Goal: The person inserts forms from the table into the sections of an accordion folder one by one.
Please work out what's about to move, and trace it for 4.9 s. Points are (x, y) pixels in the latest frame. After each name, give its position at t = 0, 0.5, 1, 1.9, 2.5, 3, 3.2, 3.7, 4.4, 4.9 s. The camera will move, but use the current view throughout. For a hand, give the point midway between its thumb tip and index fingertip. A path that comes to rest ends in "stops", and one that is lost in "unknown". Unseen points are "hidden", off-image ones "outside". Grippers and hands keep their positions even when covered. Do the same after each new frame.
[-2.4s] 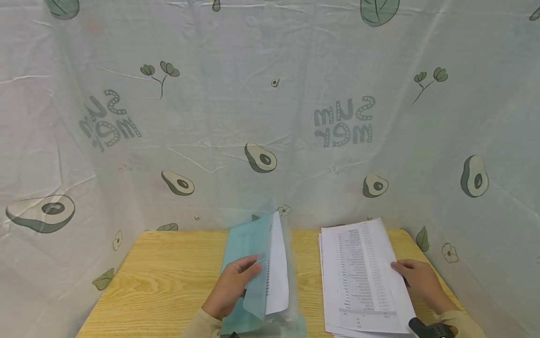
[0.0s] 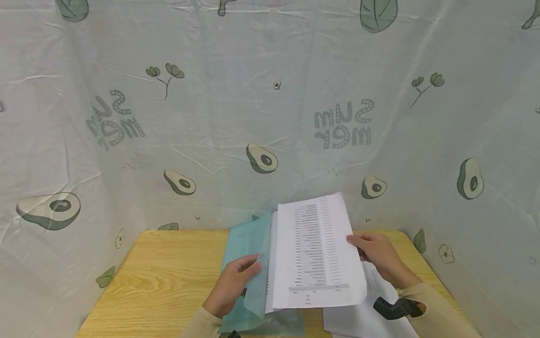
printed form with long table: (314, 251) (302, 252) (294, 253) (286, 254) (280, 257) (278, 261) (279, 262) (278, 262) stops
right hand: (353, 238) (338, 238) (329, 240) (319, 238) (306, 243) (298, 245) (302, 250) (299, 252) (285, 253) (288, 253)

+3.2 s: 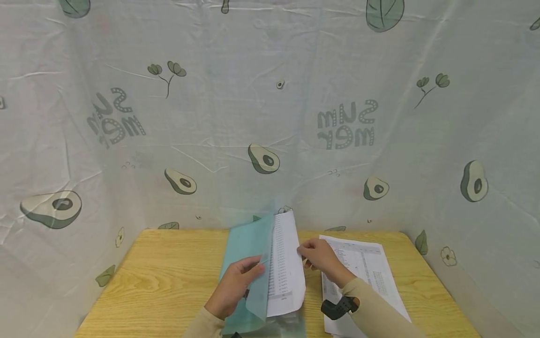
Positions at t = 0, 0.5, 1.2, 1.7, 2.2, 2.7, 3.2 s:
right hand: (303, 251) (300, 253) (286, 254) (289, 254) (301, 253) (336, 253) (363, 258)

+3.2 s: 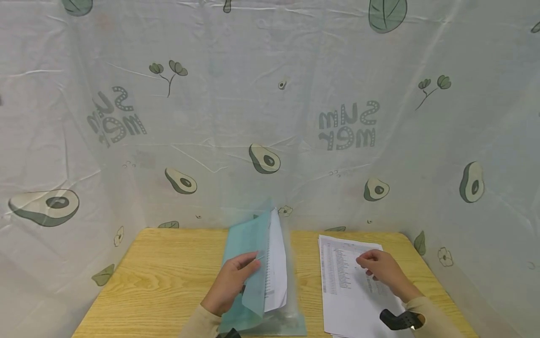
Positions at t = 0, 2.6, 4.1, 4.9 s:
printed form with half-page table: (359, 285) hidden (359, 265) (359, 261)

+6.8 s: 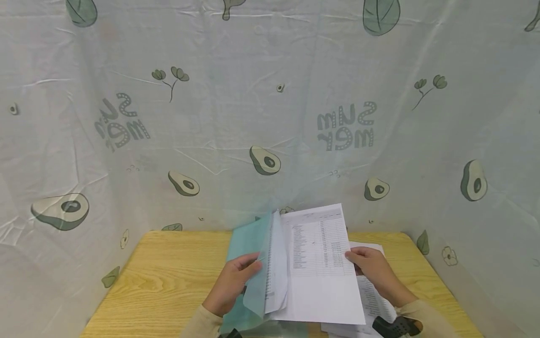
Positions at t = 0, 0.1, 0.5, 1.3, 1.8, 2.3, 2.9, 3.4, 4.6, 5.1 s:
printed form with half-page table: (316, 263) (313, 263) (302, 263) (292, 263) (292, 265) (293, 266) (292, 268) (290, 269) stops
right hand: (350, 254) (347, 254) (336, 252) (317, 251) (304, 254) (299, 255) (303, 261) (301, 267) (332, 266) (372, 271)

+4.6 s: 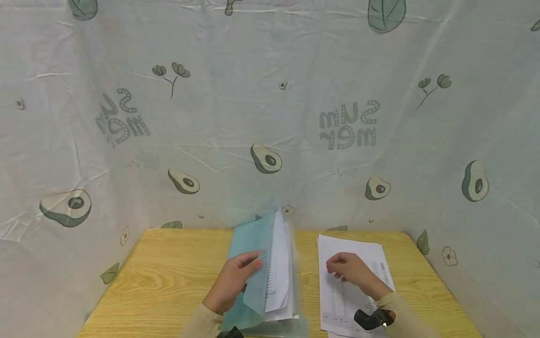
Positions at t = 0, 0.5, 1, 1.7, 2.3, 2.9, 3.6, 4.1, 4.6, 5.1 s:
printed form with wide table: (354, 288) (354, 288) (354, 288) (359, 281) (350, 279) (352, 277) (354, 275) (355, 275) (356, 274) (355, 268)
stack of printed forms: (355, 292) (355, 292) (355, 292) (358, 286) (349, 287) (348, 331) stops
right hand: (332, 266) (372, 271) (391, 279) (389, 285) (384, 281) (387, 276) (388, 265) (389, 263) (389, 262) (385, 261)

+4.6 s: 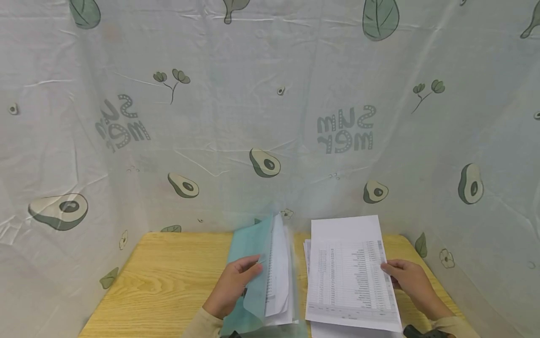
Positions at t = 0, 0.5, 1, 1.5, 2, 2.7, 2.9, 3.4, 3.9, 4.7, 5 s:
printed form with wide table: (350, 269) (347, 268) (341, 270) (333, 273) (324, 273) (303, 269) (297, 269) (294, 270) stops
right hand: (387, 264) (384, 263) (377, 265) (369, 268) (359, 268) (334, 260) (327, 259) (311, 260) (306, 259) (306, 259) (310, 268)

